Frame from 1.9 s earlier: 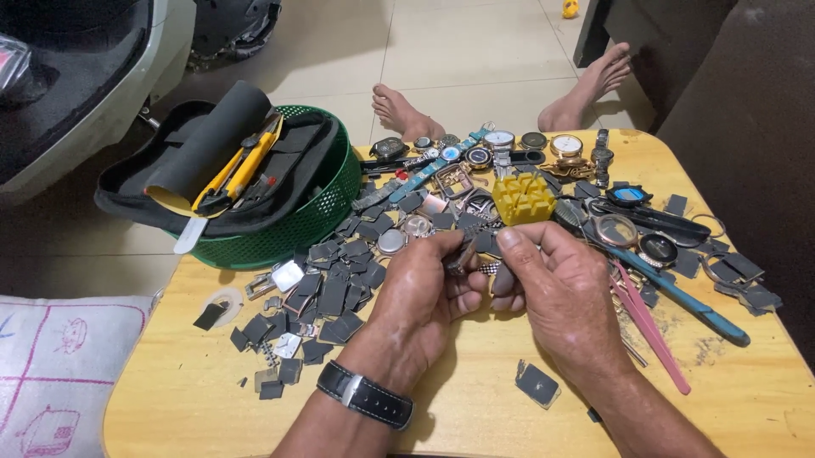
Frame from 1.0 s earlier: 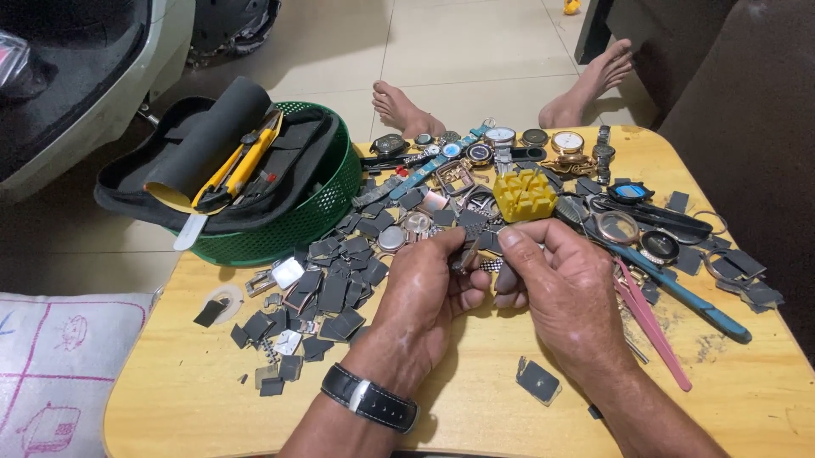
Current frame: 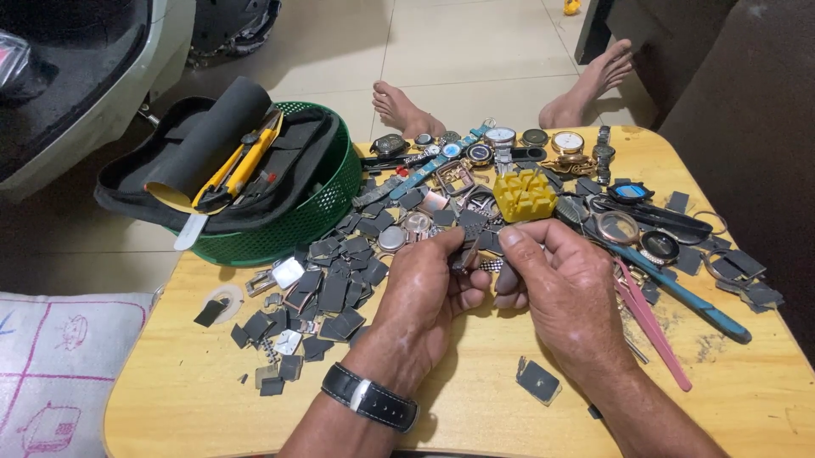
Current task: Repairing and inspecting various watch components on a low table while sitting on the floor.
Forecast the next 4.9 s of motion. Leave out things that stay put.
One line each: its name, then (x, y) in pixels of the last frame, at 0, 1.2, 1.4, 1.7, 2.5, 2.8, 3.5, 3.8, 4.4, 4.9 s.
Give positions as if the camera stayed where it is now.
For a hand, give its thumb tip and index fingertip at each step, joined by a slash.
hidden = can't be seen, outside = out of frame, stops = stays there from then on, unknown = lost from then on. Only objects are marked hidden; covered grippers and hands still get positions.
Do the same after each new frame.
rectangular watch case with checkered metal links: (462, 257) (480, 257) (486, 264) (488, 259) (489, 261) (488, 258) (498, 266) (494, 266) (503, 271) (480, 256)
thin metal tool with white tip: hidden (510, 229) (509, 232) (535, 243) (517, 241) (510, 240) (513, 232) (518, 231) (529, 233) (525, 235)
small gray sandpaper piece: (507, 277) (525, 289) (513, 288) (510, 277) (517, 285) (508, 273) (520, 257) (521, 253) (512, 255) (504, 257)
left hand: (454, 232)/(472, 248) (470, 234)/(476, 262) (480, 240)/(482, 269) (488, 252)/(493, 250) (488, 250)/(491, 248) (483, 249)/(495, 241) (496, 258)/(497, 267) (486, 248)/(488, 273) (501, 259)/(495, 270) (473, 239)/(483, 240)
right hand: (508, 242)/(501, 243) (512, 245)/(511, 269) (501, 258)/(499, 258) (512, 247)/(505, 239) (513, 234)/(503, 267) (527, 242)/(503, 240) (536, 225)/(519, 239) (544, 230)/(524, 231) (521, 233)/(503, 243) (522, 241)/(510, 239)

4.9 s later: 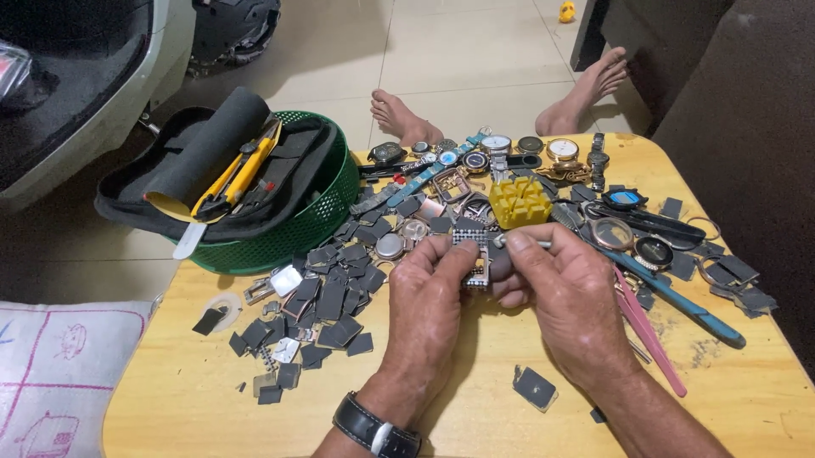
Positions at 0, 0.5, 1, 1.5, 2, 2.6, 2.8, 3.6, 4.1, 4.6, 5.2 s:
rectangular watch case with checkered metal links: (475, 263) (489, 267) (493, 272) (481, 273) (459, 269) (449, 265) (450, 264) (450, 264) (452, 265) (468, 264) (480, 266)
left hand: (468, 246)/(478, 247) (483, 264)/(493, 250) (488, 269)/(495, 270) (473, 247)/(482, 260) (451, 235)/(475, 247) (447, 235)/(465, 256) (449, 235)/(465, 256) (447, 237)/(463, 253) (449, 237)/(461, 258) (461, 233)/(471, 250) (475, 236)/(477, 257)

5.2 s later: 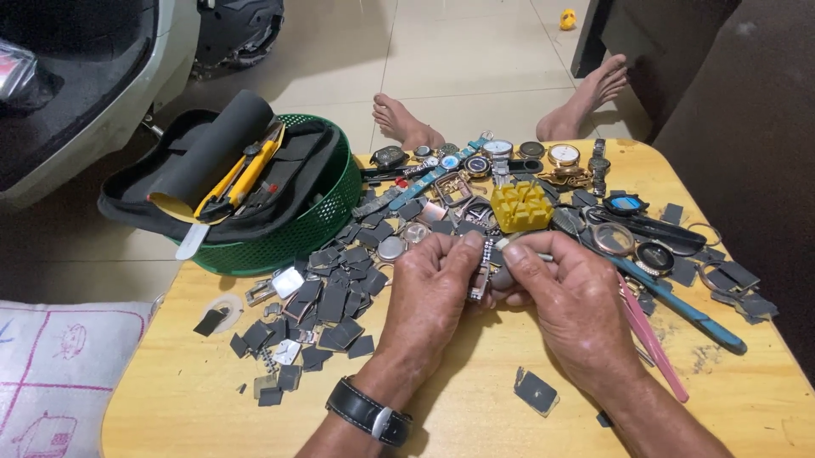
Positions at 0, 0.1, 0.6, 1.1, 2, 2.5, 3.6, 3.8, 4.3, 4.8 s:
rectangular watch case with checkered metal links: (481, 272) (483, 273) (486, 281) (483, 275) (492, 285) (492, 296) (485, 289) (490, 287) (474, 274) (455, 275)
thin metal tool with white tip: (522, 251) (522, 250) (508, 240) (514, 245) (524, 253) (526, 257) (520, 259) (520, 258) (525, 252) (514, 251)
small gray sandpaper piece: (502, 277) (503, 282) (514, 293) (511, 289) hidden hidden hidden hidden hidden (485, 264)
left hand: (477, 242)/(479, 263) (478, 244)/(480, 264) (483, 250)/(476, 273) (467, 246)/(484, 269) (456, 248)/(472, 272) (456, 258)/(472, 264) (467, 273)/(475, 250) (477, 277)/(471, 240) (458, 252)/(477, 269) (446, 242)/(464, 272)
right hand: (513, 257)/(504, 254) (511, 257)/(502, 261) (509, 254)/(504, 278) (513, 249)/(495, 261) (510, 268)/(507, 242) (505, 270)/(501, 250) (495, 271)/(493, 255) (501, 271)/(499, 250) (514, 260)/(504, 244) (504, 268)/(502, 246)

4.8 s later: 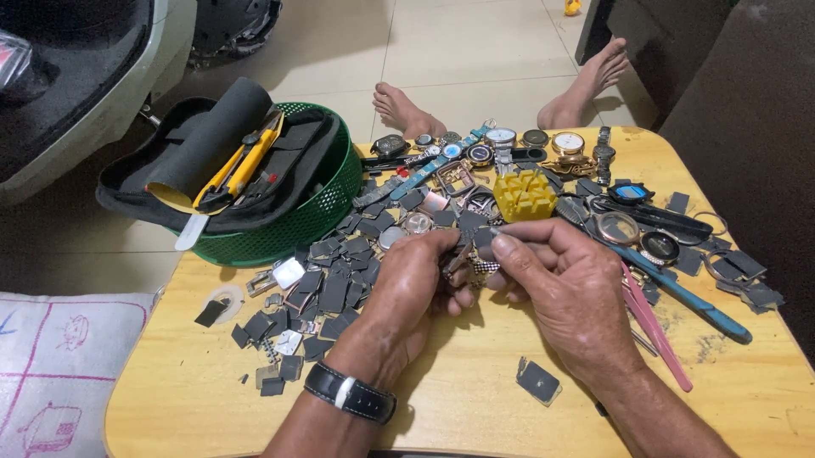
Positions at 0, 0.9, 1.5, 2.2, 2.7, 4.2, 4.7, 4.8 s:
rectangular watch case with checkered metal links: (457, 263) (461, 259) (474, 262) (481, 270) (478, 266) (462, 263) (477, 267) (477, 263)
thin metal tool with white tip: (517, 239) (508, 233) (511, 234) hidden hidden (516, 238) (525, 254) (527, 249)
small gray sandpaper piece: (488, 252) (506, 272) (511, 267) hidden hidden (493, 270) stops
left hand: (448, 231)/(466, 260) (458, 229)/(466, 260) (468, 231)/(472, 259) (475, 235)/(479, 272) (469, 239)/(479, 245) (457, 237)/(457, 225) (466, 246)/(434, 211) (465, 242)/(445, 213)
right hand: (507, 256)/(505, 234) (509, 255)/(505, 247) (522, 243)/(520, 221) (505, 258)/(488, 241) (495, 263)/(485, 241) (505, 253)/(498, 244) (499, 258)/(491, 257) (501, 255)/(495, 252)

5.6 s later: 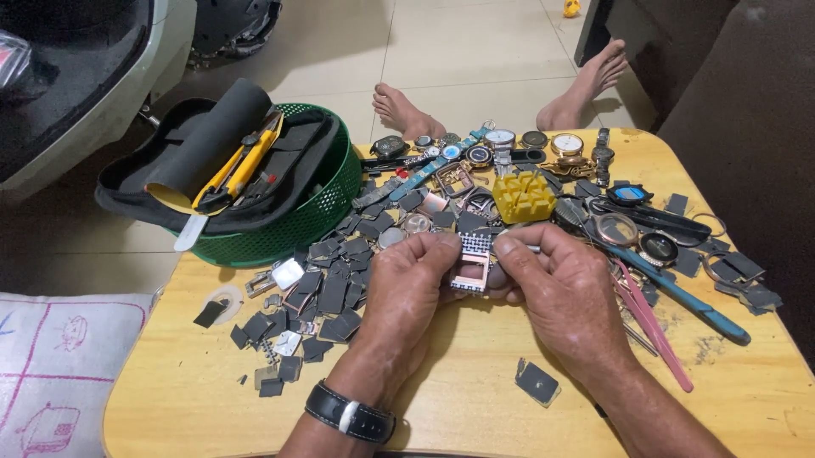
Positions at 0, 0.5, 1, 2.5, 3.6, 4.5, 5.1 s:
rectangular watch case with checkered metal links: (472, 265) (476, 267) (448, 255) (445, 255) hidden (444, 252) (442, 248)
thin metal tool with white tip: (523, 244) (526, 244) (520, 239) (508, 235) (512, 240) hidden hidden
small gray sandpaper piece: (497, 275) (501, 280) (511, 271) (516, 268) hidden (488, 242) (488, 244)
left hand: (453, 243)/(463, 252) (463, 246)/(469, 256) (433, 237)/(441, 240) (456, 289)/(444, 255) (468, 223)/(461, 222) (429, 247)/(433, 246) (454, 251)/(427, 234)
right hand: (504, 254)/(498, 248) (503, 244)/(496, 262) (516, 243)/(509, 243) (507, 281)/(507, 252) (523, 256)/(536, 256) (493, 252)/(499, 231) (493, 252)/(487, 240)

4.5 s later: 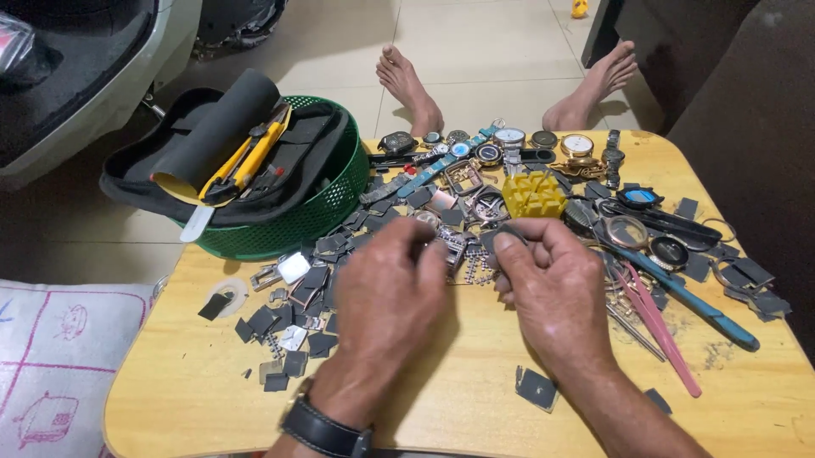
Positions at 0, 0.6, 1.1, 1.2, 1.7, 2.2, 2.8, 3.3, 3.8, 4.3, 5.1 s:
rectangular watch case with checkered metal links: (451, 251) (448, 246) (481, 248) (481, 248) (486, 256) stops
small gray sandpaper piece: (494, 242) (494, 244) (513, 243) (508, 242) (502, 249) (498, 250) (500, 249) (527, 240) stops
yellow plastic watch band holder: (534, 197) (534, 197) (534, 197) (534, 197) (534, 197) (534, 197) (534, 197) (539, 191) (525, 134) (593, 164) (593, 164)
left hand: (436, 246)/(439, 245) (461, 250)/(433, 232) (492, 254)/(475, 230) (496, 258)/(479, 226) (396, 239)/(401, 232) (410, 249)/(417, 237) (463, 211)/(472, 207) (534, 208)/(512, 150) (531, 163)/(492, 108) (517, 189)/(522, 187) (520, 151)/(512, 171)
right hand: (499, 252)/(506, 231) (500, 252)/(494, 240) (526, 238)/(520, 226) (519, 240)/(514, 228) (511, 245)/(504, 237) (506, 247)/(500, 237) (508, 247)/(502, 236) (540, 235)/(531, 229) (551, 232)/(541, 225) (544, 233)/(535, 226) (537, 232)/(535, 217)

